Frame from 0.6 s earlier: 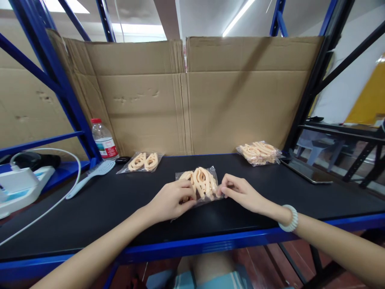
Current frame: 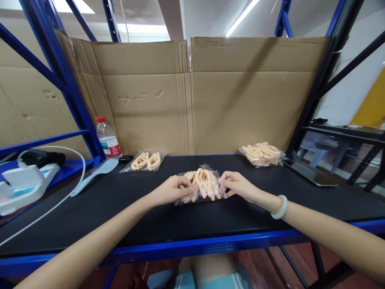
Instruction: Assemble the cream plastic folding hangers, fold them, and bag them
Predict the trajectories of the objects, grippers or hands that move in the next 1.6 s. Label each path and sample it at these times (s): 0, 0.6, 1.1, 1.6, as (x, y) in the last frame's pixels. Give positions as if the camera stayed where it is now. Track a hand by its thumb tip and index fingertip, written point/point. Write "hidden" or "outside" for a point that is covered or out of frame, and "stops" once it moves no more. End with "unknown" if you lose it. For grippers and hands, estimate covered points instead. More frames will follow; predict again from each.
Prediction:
left hand: (196, 191)/(192, 196) (192, 189)/(188, 168) (186, 188)/(186, 173) (188, 188)/(188, 166)
right hand: (217, 181)/(222, 185) (214, 182)/(219, 181) (210, 184)/(217, 175) (207, 184)/(210, 170)

